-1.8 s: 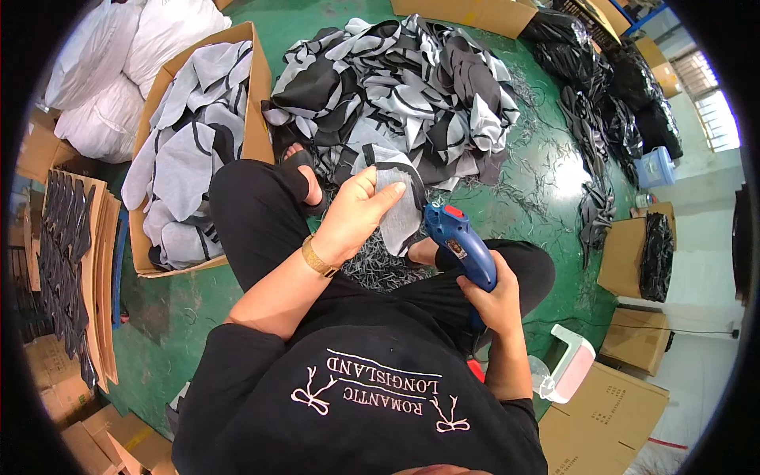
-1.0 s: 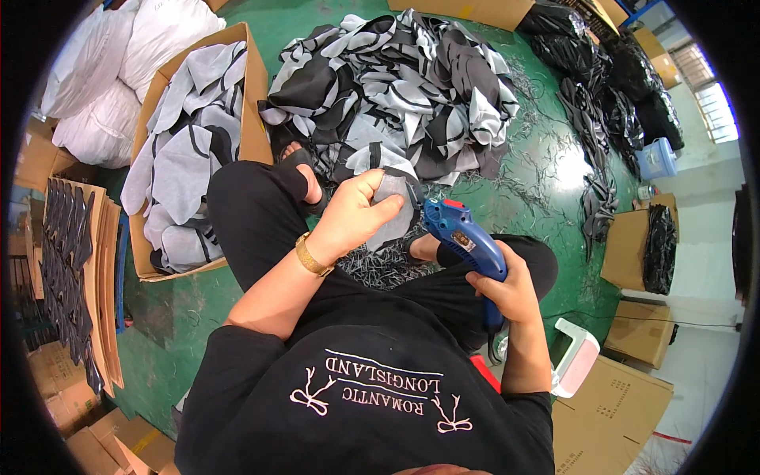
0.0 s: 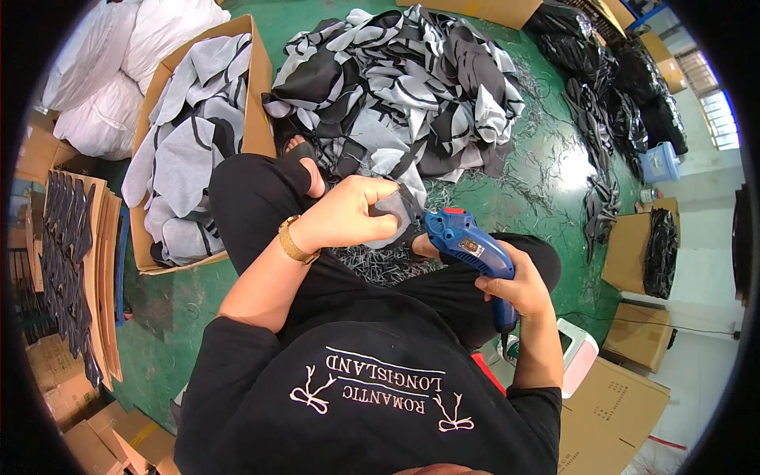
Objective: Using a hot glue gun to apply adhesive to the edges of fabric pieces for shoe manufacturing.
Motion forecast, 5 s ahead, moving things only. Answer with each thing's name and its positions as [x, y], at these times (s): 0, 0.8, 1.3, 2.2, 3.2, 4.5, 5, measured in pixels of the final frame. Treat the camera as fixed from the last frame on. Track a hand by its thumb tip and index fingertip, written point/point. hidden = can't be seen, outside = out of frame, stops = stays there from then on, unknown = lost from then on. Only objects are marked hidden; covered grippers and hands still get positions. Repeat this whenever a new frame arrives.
blue electric cutting tool: [471, 243] [473, 218] [460, 188] [475, 211] [464, 222] [466, 231] [467, 231]
gray fabric piece with black trim: [397, 198] [402, 213] [424, 216] [384, 170] [375, 163] [382, 169] [376, 170]
left hand: [392, 224]/[394, 219] [390, 227]/[411, 178] [425, 239]/[436, 203] [398, 171]/[400, 158] [399, 187]/[400, 166] [402, 179]/[400, 165] [405, 191]/[406, 175]
right hand: [478, 285]/[476, 252] [474, 258]/[483, 235] [450, 232]/[462, 208] [471, 252]/[474, 229] [466, 263]/[466, 240] [467, 269]/[473, 246] [470, 273]/[477, 248]

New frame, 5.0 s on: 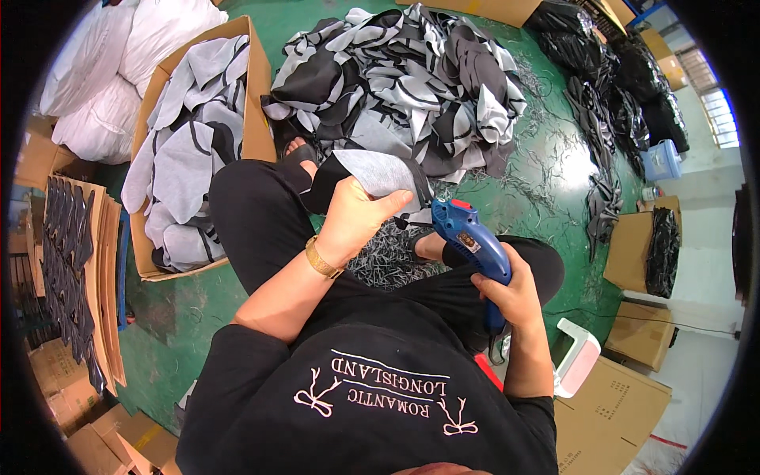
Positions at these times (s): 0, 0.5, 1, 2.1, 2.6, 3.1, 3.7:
blue electric cutting tool: [471, 237] [467, 223] [427, 176] [468, 260] [464, 249] [449, 176] [465, 228]
gray fabric piece with black trim: [379, 177] [380, 183] [395, 200] [408, 196] [407, 196] [413, 201] [396, 188]
left hand: [409, 198]/[409, 182] [410, 211]/[407, 203] [419, 213]/[424, 203] [412, 205]/[423, 191] [411, 218]/[425, 199] [430, 231]/[436, 225] [397, 189]/[402, 184]
right hand: [474, 280]/[481, 255] [471, 265]/[475, 240] [430, 217]/[446, 190] [473, 297]/[462, 279] [466, 287]/[454, 271] [442, 223]/[459, 201] [463, 266]/[469, 243]

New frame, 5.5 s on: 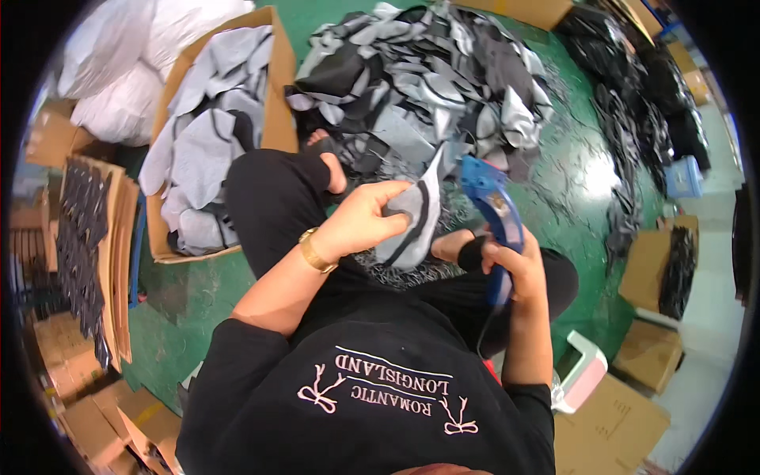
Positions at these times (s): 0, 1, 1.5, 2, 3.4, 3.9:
blue electric cutting tool: [496, 211] [545, 170] [551, 184] [551, 178] [515, 202] [506, 203]
gray fabric piece with black trim: [414, 218] [226, 124] stops
gray fabric piece with black trim: hidden [460, 88] [437, 94] [444, 114] [427, 264] [399, 220]
left hand: [408, 220]/[423, 203] [379, 109]/[380, 102] [429, 117]/[424, 109] [420, 132]/[406, 120] [379, 269]/[409, 261] [390, 190]/[407, 186]
right hand: [490, 251]/[487, 231] [543, 199]/[533, 190] [555, 200]/[541, 197] [551, 199]/[541, 193] [510, 222]/[502, 208] [496, 217]/[494, 209]

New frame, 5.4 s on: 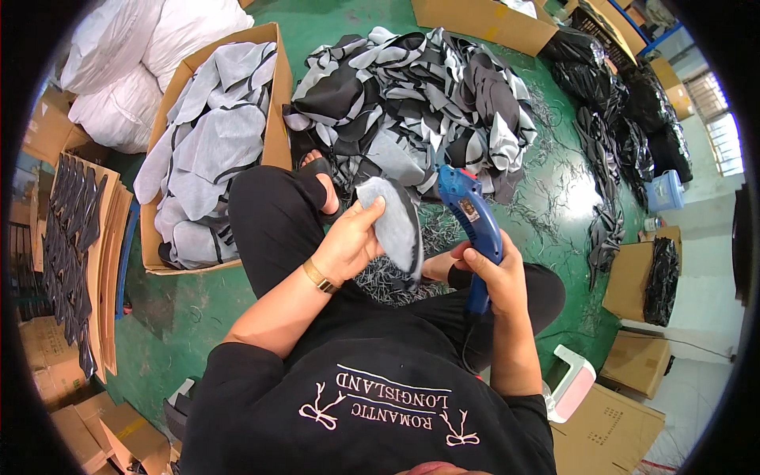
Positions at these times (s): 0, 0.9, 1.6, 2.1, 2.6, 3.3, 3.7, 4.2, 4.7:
blue electric cutting tool: [471, 214] [445, 212] [465, 261] [464, 259] [468, 259] [476, 229] [446, 211] [459, 261] [460, 258]
gray fabric piece with black trim: [393, 223] [403, 216] [380, 185] [380, 186] [382, 189] [400, 218] [405, 230] [390, 197] [396, 202]
left hand: [384, 198]/[402, 197] [416, 222]/[424, 225] [403, 197]/[403, 190] [406, 202]/[406, 192] [410, 211]/[407, 197] [413, 246]/[419, 218] [419, 226]/[420, 208] [396, 195]/[397, 179] [404, 209]/[406, 194]
right hand: [467, 250]/[471, 233] [435, 255]/[454, 227] [461, 297]/[470, 275] [463, 296]/[469, 274] [467, 296]/[471, 274] [468, 272]/[471, 247] [441, 254]/[452, 232] [462, 298]/[467, 274] [462, 298]/[468, 276]

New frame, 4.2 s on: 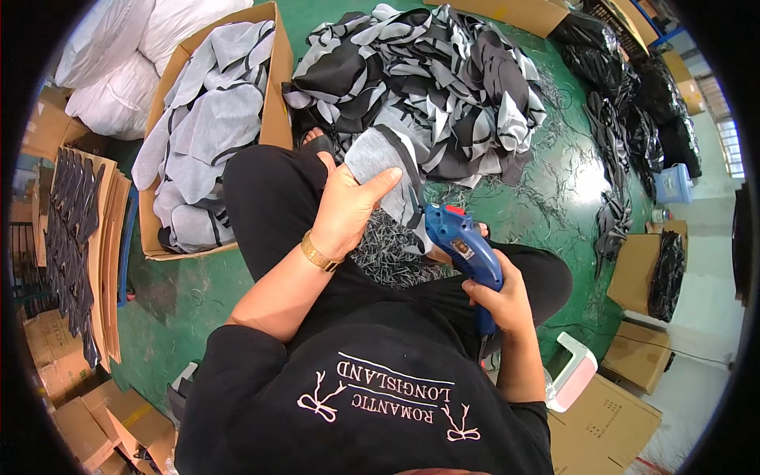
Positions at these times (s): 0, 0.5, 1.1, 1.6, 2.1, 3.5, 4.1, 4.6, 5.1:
blue electric cutting tool: [464, 245] [466, 242] [472, 225] [446, 184] [473, 255] [472, 254] [474, 252] [476, 250] [477, 247]
gray fabric piece with black trim: [392, 176] [399, 181] [402, 203] [415, 233] [408, 210] [417, 204] [408, 191] [407, 197] [409, 189]
left hand: [398, 174]/[400, 157] [407, 189]/[409, 173] [410, 223]/[416, 205] [432, 216]/[439, 200] [417, 177]/[431, 164] [427, 199]/[435, 172] [411, 174]/[418, 166] [414, 184]/[419, 168] [421, 199]/[424, 181]
right hand: [466, 285]/[473, 259] [466, 284]/[474, 261] [469, 268]/[469, 243] [442, 234]/[454, 208] [475, 292]/[463, 270] [474, 291]/[461, 275] [473, 291]/[482, 269] [473, 290]/[484, 270] [477, 289]/[483, 263]

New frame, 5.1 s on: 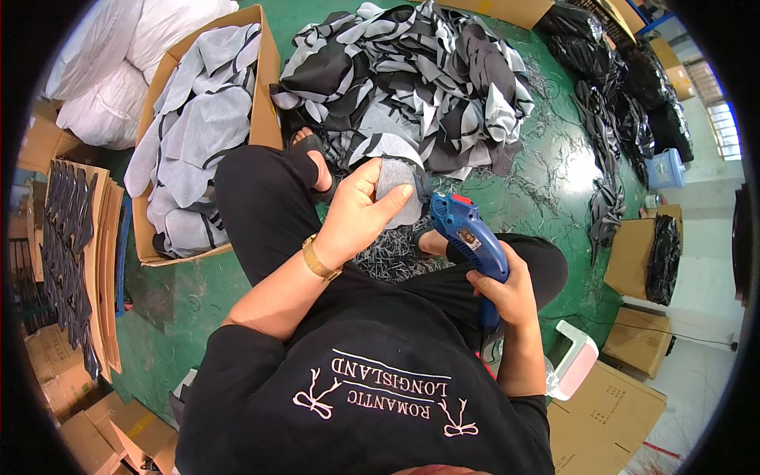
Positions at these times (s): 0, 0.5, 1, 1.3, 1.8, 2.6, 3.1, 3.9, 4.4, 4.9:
blue electric cutting tool: [469, 235] [469, 238] [463, 225] [452, 189] [446, 204] [461, 198] [477, 225] [481, 233] [480, 235] [468, 177]
gray fabric piece with black trim: [397, 180] [399, 192] [404, 204] [424, 225] [423, 256] [403, 199] [386, 167] [398, 167] [400, 183] [419, 201]
left hand: [409, 189]/[411, 171] [397, 207]/[410, 193] [392, 224]/[401, 216] [420, 232]/[432, 219] [417, 173]/[441, 203] [416, 179]/[435, 181] [401, 163]/[402, 152] [417, 185]/[421, 169] [409, 204]/[420, 187] [423, 226]/[435, 200]
right hand: [471, 277]/[476, 251] [474, 280]/[469, 250] [468, 270]/[463, 239] [445, 235]/[457, 211] [448, 256]/[454, 219] [460, 246]/[464, 214] [475, 265]/[476, 239] [482, 275]/[481, 251] [484, 278]/[482, 250] [461, 223]/[469, 201]

